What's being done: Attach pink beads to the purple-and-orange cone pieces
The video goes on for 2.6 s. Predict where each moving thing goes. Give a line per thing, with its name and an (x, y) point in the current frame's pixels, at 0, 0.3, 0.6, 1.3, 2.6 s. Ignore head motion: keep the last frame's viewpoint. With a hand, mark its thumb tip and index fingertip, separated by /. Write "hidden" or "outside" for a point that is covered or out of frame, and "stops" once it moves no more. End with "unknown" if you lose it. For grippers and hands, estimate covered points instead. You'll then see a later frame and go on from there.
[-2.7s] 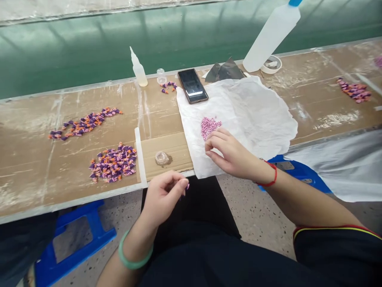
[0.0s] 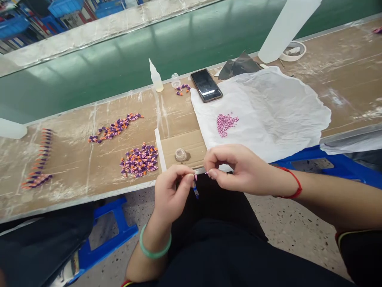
purple-and-orange cone piece: (195, 178) (179, 174) (178, 170) (176, 169) (181, 184)
small pink bead: (208, 173) (187, 149) (181, 149) (180, 151) (186, 182)
left hand: (192, 172)/(195, 177) (185, 174)/(183, 175) (181, 170)/(183, 170) (180, 169)/(181, 169) (185, 189)/(180, 183)
right hand: (211, 171)/(216, 177) (192, 148)/(196, 150) (187, 151)/(192, 149) (186, 151)/(190, 149) (190, 182)/(196, 187)

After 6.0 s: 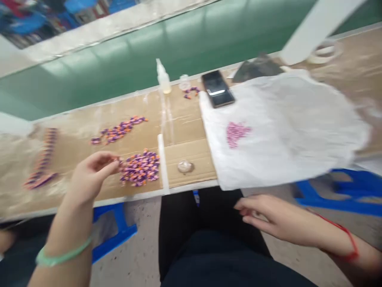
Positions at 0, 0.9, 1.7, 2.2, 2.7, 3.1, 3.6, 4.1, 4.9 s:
purple-and-orange cone piece: (118, 162) (192, 196) (217, 182) (227, 185) (228, 188) (225, 186) (221, 191) (188, 184) (183, 183)
small pink bead: hidden hidden hidden hidden hidden hidden (223, 188) (207, 181) (184, 162)
left hand: (125, 161)/(120, 159) (189, 196)/(188, 199) (215, 182)/(217, 189) (228, 182)/(227, 191) (228, 185)/(227, 193) (228, 184)/(224, 193) (218, 187)/(220, 198) (190, 184)/(192, 187) (184, 182)/(185, 186)
right hand: (249, 216)/(243, 220) (246, 147)/(243, 151) (237, 160)/(241, 168) (235, 179)/(235, 190) (237, 183)/(238, 194) (236, 189)/(232, 193) (226, 189)/(229, 196) (211, 179)/(216, 186) (190, 160)/(194, 162)

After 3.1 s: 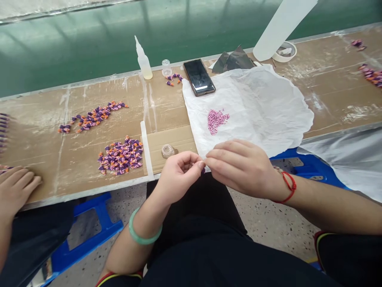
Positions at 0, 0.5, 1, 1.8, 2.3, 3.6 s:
purple-and-orange cone piece: (203, 165) (198, 169) (169, 167) (164, 168) (155, 165) (159, 177)
small pink bead: hidden (201, 166) (187, 162) (165, 148) (161, 162) (161, 175)
left hand: (206, 163)/(202, 171) (196, 165)/(198, 175) (170, 166)/(173, 169) (165, 168)/(167, 171) (158, 169)/(154, 166) (162, 183)/(157, 180)
right hand: (211, 165)/(208, 170) (203, 166)/(206, 172) (191, 160)/(194, 164) (171, 146)/(176, 147) (162, 163)/(170, 164) (169, 173)/(174, 183)

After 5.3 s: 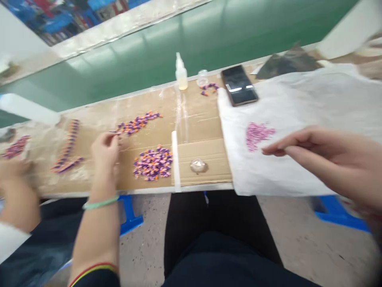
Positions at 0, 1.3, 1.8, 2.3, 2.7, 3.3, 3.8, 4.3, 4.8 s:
purple-and-orange cone piece: hidden (198, 200) (228, 193) (243, 184) (241, 189) (241, 194) (238, 194) (234, 194) (214, 191)
small pink bead: hidden hidden hidden hidden (246, 184) (245, 188) (243, 191) (240, 193) (228, 188)
left hand: (117, 139)/(119, 137) (197, 195)/(196, 199) (230, 186)/(227, 195) (245, 180)/(244, 190) (240, 184)/(238, 191) (247, 185)/(236, 193) (237, 190)/(238, 203) (234, 191)/(234, 205) (214, 184)/(215, 188)
right hand: (280, 148)/(271, 152) (257, 148)/(256, 155) (262, 157)/(266, 166) (255, 177)/(251, 188) (248, 185)/(251, 191) (248, 187)/(246, 196) (248, 192)/(254, 201) (246, 195)/(249, 204) (234, 190)/(236, 196)

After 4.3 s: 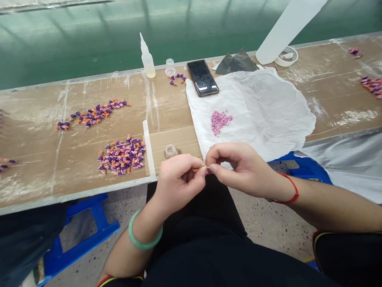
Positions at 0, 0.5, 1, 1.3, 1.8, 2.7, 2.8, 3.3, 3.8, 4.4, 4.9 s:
purple-and-orange cone piece: (203, 169) (184, 169) (168, 168) (166, 168) (149, 162) (157, 169) (156, 170) (157, 173) (156, 170) (104, 150) (63, 129)
small pink bead: (207, 167) (198, 165) (171, 146) (169, 147) (167, 154) (168, 167) (168, 167) (166, 170) (166, 166) hidden hidden
left hand: (203, 166)/(203, 178) (185, 163)/(187, 167) (173, 169)/(174, 172) (173, 169)/(173, 171) (158, 165)/(157, 163) (167, 174)/(160, 170) (167, 174)/(160, 170) (167, 176)/(160, 173) (168, 172)/(164, 168) (105, 151)/(104, 145) (65, 133)/(69, 132)
right hand: (212, 168)/(215, 174) (203, 165)/(204, 170) (180, 146)/(184, 148) (176, 145)/(181, 147) (167, 154)/(174, 156) (169, 165)/(177, 172) (172, 166)/(178, 173) (176, 166)/(183, 178) (186, 152)/(189, 159) unknown

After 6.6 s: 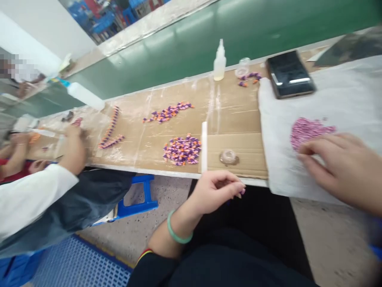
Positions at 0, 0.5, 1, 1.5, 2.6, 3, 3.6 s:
purple-and-orange cone piece: (242, 192) (263, 183) (249, 185) (244, 182) (245, 183) (240, 185) (218, 174)
small pink bead: hidden hidden hidden hidden (250, 186) (245, 180) (227, 150)
left hand: (250, 186)/(239, 192) (268, 176)/(265, 189) (255, 186)/(250, 191) (247, 181)/(241, 188) (241, 180)/(241, 193) (236, 177)/(236, 189) (223, 176)/(222, 177)
right hand: (288, 158)/(296, 163) (280, 173)/(288, 188) (259, 179)/(260, 191) (254, 177)/(261, 191) (254, 183)/(259, 192) (252, 182)/(259, 192) (238, 150)/(244, 154)

